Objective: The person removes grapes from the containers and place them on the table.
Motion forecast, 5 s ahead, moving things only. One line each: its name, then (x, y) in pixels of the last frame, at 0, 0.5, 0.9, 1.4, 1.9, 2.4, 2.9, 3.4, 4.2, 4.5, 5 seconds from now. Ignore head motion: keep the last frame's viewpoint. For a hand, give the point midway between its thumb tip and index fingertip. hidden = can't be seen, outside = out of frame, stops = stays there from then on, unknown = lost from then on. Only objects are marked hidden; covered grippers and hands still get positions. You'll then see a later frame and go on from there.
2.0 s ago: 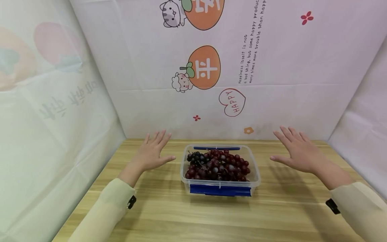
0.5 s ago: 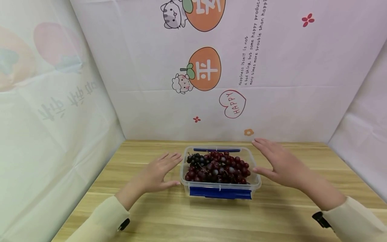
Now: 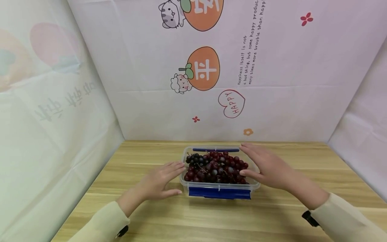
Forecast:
right hand: (243, 159) (230, 163) (223, 164) (216, 166) (213, 168) (211, 170) (211, 172) (211, 174) (215, 174) (217, 173) (220, 170)

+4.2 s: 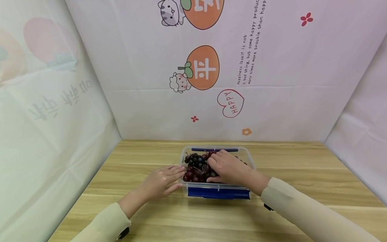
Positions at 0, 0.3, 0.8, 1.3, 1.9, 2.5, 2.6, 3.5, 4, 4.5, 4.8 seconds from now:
dark purple-red grape bunch: (216, 173) (218, 173) (222, 172) (225, 170) (230, 166) (238, 157) (240, 155) (262, 139) (278, 139) (288, 143) (291, 145)
right hand: (214, 175) (216, 173) (219, 170) (220, 163) (226, 158) (235, 147) (237, 145) (263, 127) (280, 126) (292, 132) (295, 135)

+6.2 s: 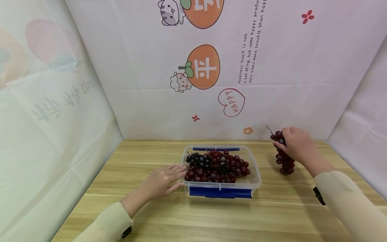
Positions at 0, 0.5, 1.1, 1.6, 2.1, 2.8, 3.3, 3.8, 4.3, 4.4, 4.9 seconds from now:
dark purple-red grape bunch: (284, 153) (280, 152) (274, 154) stops
right hand: (284, 140) (278, 140) (267, 141) (264, 145) (261, 148) (260, 149) (261, 149) (261, 147) (263, 142) (264, 142) (266, 139)

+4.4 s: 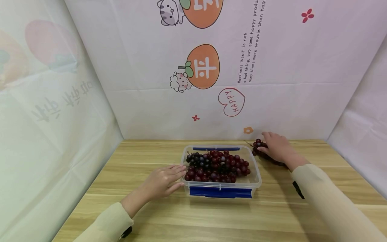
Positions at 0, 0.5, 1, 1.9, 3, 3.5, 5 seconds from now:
right hand: (264, 141) (266, 139) (260, 138) (233, 147) (222, 156) (221, 158) (221, 160)

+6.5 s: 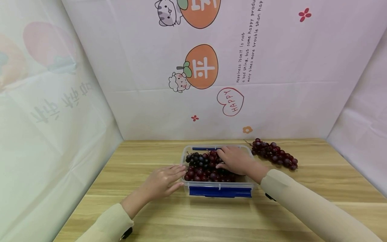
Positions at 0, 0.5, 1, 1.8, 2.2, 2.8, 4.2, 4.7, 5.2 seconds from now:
red grape bunch: (228, 163) (228, 161) (228, 160) (227, 157) (228, 155) (230, 151) (254, 134) (271, 132) (288, 132)
right hand: (223, 162) (222, 160) (222, 158) (222, 154) (223, 150) (227, 145) (255, 125) (272, 123) (292, 124)

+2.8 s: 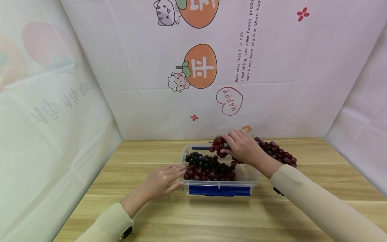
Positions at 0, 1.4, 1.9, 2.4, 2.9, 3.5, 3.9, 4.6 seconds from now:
red grape bunch: (229, 150) (253, 133) (270, 131) (287, 131) (302, 135) (318, 139) (323, 144) (324, 152)
right hand: (226, 144) (254, 124) (270, 122) (290, 123) (307, 127) (325, 133) (326, 137) (327, 145)

